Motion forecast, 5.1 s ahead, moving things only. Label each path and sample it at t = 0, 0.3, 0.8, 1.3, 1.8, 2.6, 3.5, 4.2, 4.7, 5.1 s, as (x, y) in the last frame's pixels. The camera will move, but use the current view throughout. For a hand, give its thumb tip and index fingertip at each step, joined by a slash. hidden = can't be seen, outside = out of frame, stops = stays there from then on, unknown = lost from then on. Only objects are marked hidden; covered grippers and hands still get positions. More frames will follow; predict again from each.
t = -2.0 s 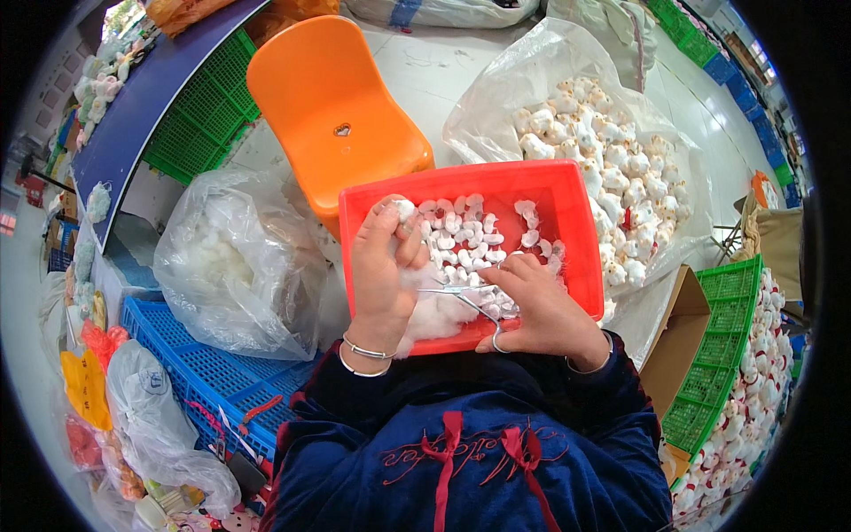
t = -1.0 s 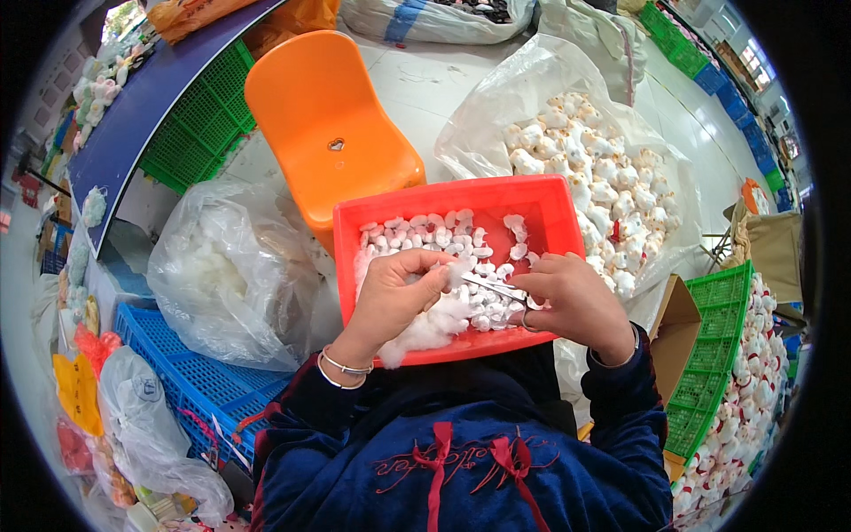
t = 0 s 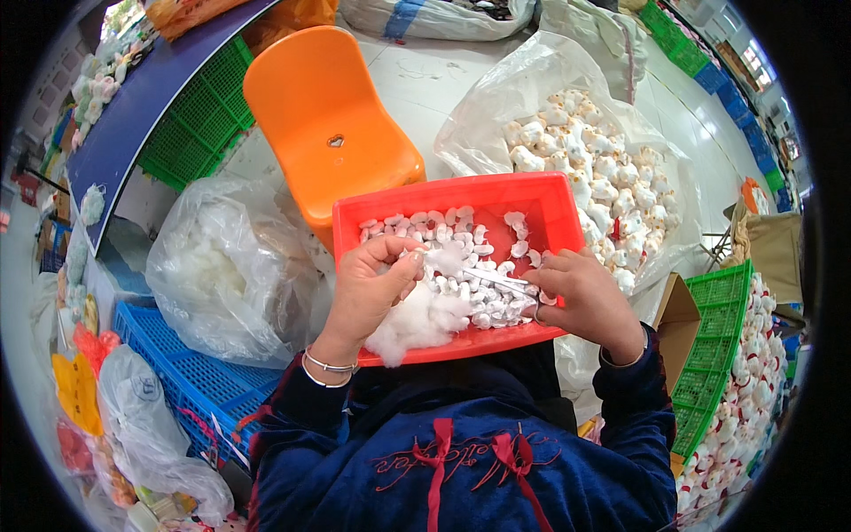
small white fabric toy part: (414, 257) (435, 265) (426, 270) (430, 262) (426, 264) (432, 271) (437, 264) (440, 274) (423, 271) (438, 272)
tuft of white stuffing: (445, 258) (454, 266) (449, 281) (447, 269) (452, 273) (449, 275) (458, 272) (458, 281) (439, 276) hidden
left hand: (417, 255)/(423, 248) (435, 264)/(445, 256) (437, 274)/(440, 269) (434, 266)/(443, 258) (430, 264)/(438, 256) (440, 273)/(448, 270) (438, 270)/(447, 259) (444, 279)/(453, 274) (434, 274)/(442, 265) (440, 275)/(450, 266)
right hand: (530, 312)/(528, 284) (529, 316)/(526, 287) (529, 319)/(523, 273) (523, 309)/(517, 273) (529, 324)/(527, 293) (528, 312)/(520, 260) (529, 319)/(529, 292) (518, 323)/(513, 292) (521, 319)/(515, 273) (517, 320)/(513, 287)

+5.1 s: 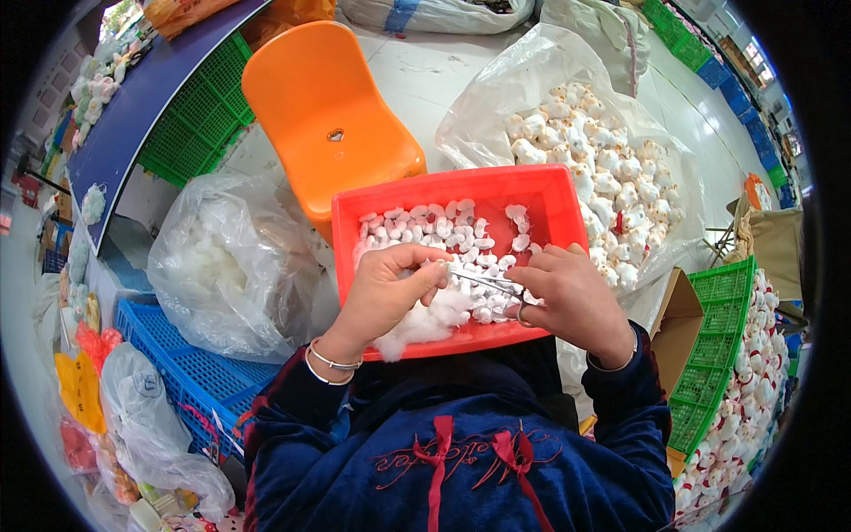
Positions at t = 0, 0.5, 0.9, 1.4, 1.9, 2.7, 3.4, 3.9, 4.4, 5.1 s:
metal forceps: (487, 282) (482, 270) (480, 278) (454, 294) (452, 281) (479, 283) (485, 269) (491, 284) (495, 287) (489, 282)
small white fabric toy part: (437, 266) (432, 259) (437, 256) (426, 251) (417, 246) (432, 266) (433, 254) hidden hidden (444, 247)
left hand: (439, 269)/(450, 260) (422, 255)/(431, 249) (435, 255)/(445, 248) (432, 249)/(436, 229) (426, 251)/(433, 229) (430, 261)/(435, 261) (429, 250)/(435, 249) (445, 267)/(446, 265) (445, 274)/(444, 269) (447, 269)/(457, 240)
right hand: (518, 315)/(514, 281) (515, 297)/(509, 253) (508, 311)/(505, 285) (439, 340)/(429, 337) (457, 317)/(467, 289) (514, 316)/(507, 279) (524, 307)/(519, 274) (527, 318)/(521, 289) (536, 320)/(529, 293) (502, 331)/(509, 310)

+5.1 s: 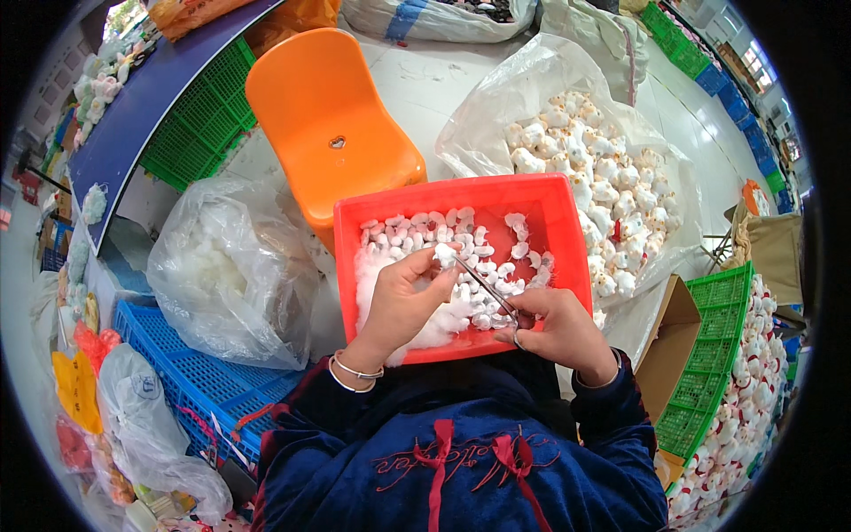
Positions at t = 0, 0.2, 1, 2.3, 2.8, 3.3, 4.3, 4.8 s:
metal forceps: (488, 289) (491, 290) (481, 282) (501, 265) (493, 245) (468, 237) (463, 282) (462, 282)
small white fabric toy part: (444, 254) (444, 255) (425, 243) (437, 263) (452, 262) (445, 253) (430, 237) (435, 238)
left hand: (447, 276)/(457, 247) (450, 272)/(459, 253) (433, 256)/(440, 253) (429, 259)/(442, 255) (449, 262)/(455, 252) (466, 281)/(470, 254) (432, 246)/(437, 239) (436, 250)/(442, 241)
right hand: (501, 336)/(508, 316) (509, 336)/(515, 315) (489, 326)/(503, 291) (521, 317)/(523, 280) (483, 293)/(489, 268) (477, 266)/(480, 252) (474, 326)/(483, 307) (465, 333)/(477, 320)

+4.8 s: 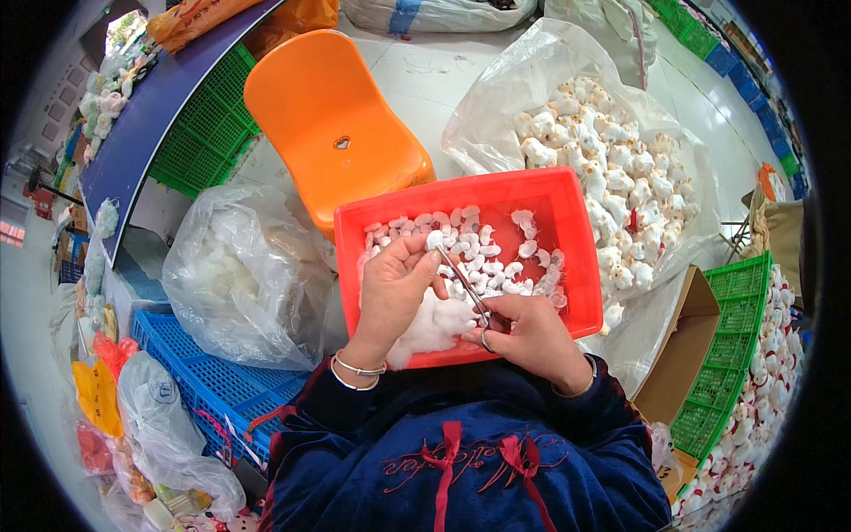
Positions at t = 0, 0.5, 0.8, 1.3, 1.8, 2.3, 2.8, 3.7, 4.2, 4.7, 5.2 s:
metal forceps: (465, 285) (463, 284) (463, 286) (534, 250) (577, 276) (573, 266) (568, 256) (526, 272) (527, 246) (513, 240) (484, 278)
small white fabric toy part: (435, 241) (431, 245) (428, 248) (419, 242) (444, 255) (446, 258) (443, 256) hidden hidden hidden hidden
small white fabric toy part: hidden hidden hidden hidden hidden hidden (540, 258) (470, 271) (464, 274) (480, 284) (440, 267)
left hand: (436, 253)/(443, 243) (429, 252)/(437, 241) (429, 254)/(434, 247) (414, 247)/(418, 233) (431, 263)/(438, 253) (436, 261)/(447, 255) (432, 261)/(442, 254) (467, 293)/(478, 276) (463, 280)/(462, 290) (466, 281)/(473, 285) (436, 256)/(443, 263)
right hand: (469, 337)/(482, 323) (471, 328)/(484, 303) (472, 336)/(481, 315) (558, 302)/(561, 263) (610, 280)/(609, 278) (584, 291)/(584, 289) (610, 268)/(611, 264) (576, 302)/(565, 273) (542, 307)/(545, 261) (486, 289)/(491, 279) (516, 311)/(515, 280)

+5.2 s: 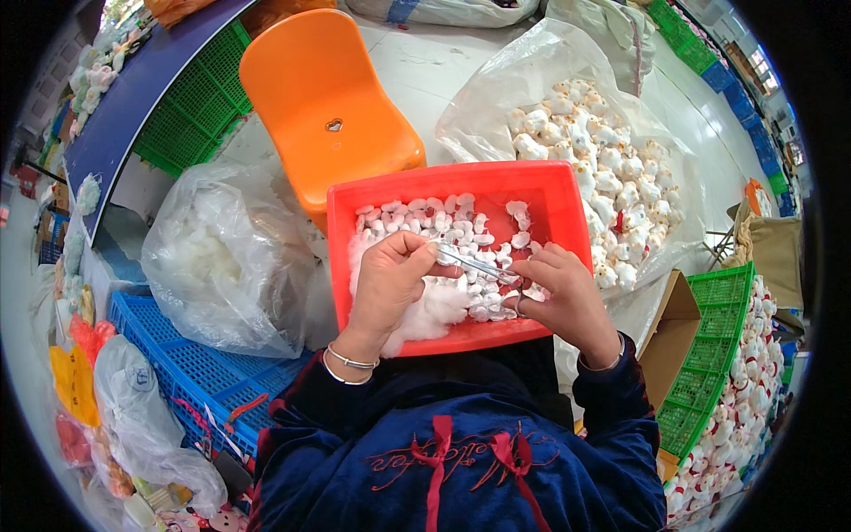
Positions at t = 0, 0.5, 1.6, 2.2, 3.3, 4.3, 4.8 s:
metal forceps: (479, 266) (486, 267) (486, 291) (494, 308) (512, 289) (497, 276) (488, 282)
small white fabric toy part: (436, 253) (443, 255) hidden (453, 296) hidden (453, 252) (450, 252)
left hand: (433, 241)/(439, 248) (440, 246)/(444, 251) (448, 278)/(448, 282) (459, 291)/(476, 276) (406, 265)/(406, 263) (445, 245)/(449, 250) (441, 244)/(450, 247)
right hand: (510, 301)/(510, 269) (520, 303)/(519, 271) (516, 343)/(511, 301) (515, 359)/(501, 319) (537, 333)/(548, 313) (528, 311)/(530, 282) (517, 319)/(518, 299)

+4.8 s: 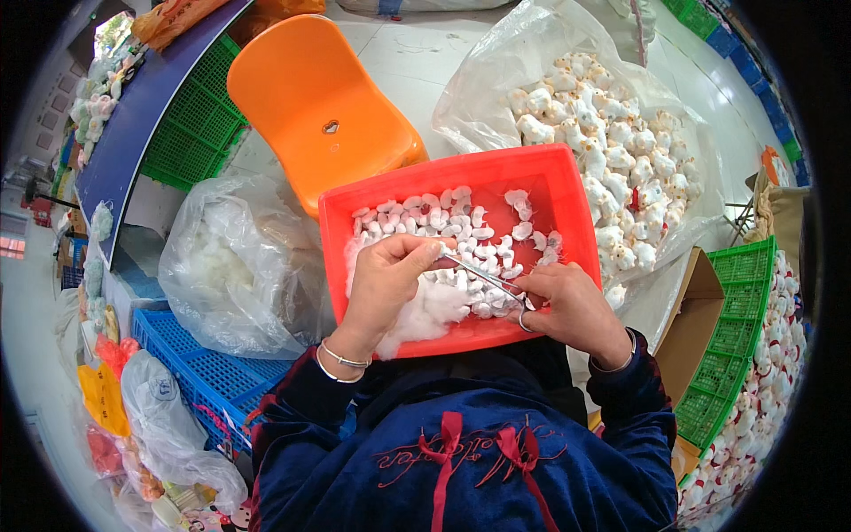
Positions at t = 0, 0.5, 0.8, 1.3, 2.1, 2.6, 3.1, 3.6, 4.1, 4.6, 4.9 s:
metal forceps: (488, 278) (481, 280) (490, 293) (490, 298) (498, 307) (529, 294) (540, 281) (519, 285) (500, 278) (549, 264) (478, 281)
small white fabric toy part: (443, 250) (442, 254) (447, 270) (441, 277) (433, 283) hidden hidden hidden (387, 208) (439, 231) (412, 205)
tuft of white stuffing: hidden hidden hidden hidden hidden hidden hidden hidden (395, 248) (489, 244) (424, 262)
left hand: (433, 243)/(443, 245) (432, 246)/(448, 247) (431, 261)/(449, 263) (430, 268)/(431, 277) (444, 293)/(441, 289) (413, 270)/(425, 242) (419, 267)/(435, 253) (451, 277)/(454, 273) (382, 207)/(395, 211) (438, 240)/(445, 246) (406, 208)/(421, 222)
right hand: (520, 315)/(520, 294) (499, 328)/(504, 299) (504, 347)/(500, 305) (507, 353)/(498, 318) (518, 352)/(533, 335) (548, 342)/(564, 322) (558, 328)/(579, 309) (553, 321)/(562, 294) (537, 308)/(528, 276) (563, 311)/(558, 275) (509, 318)/(505, 291)

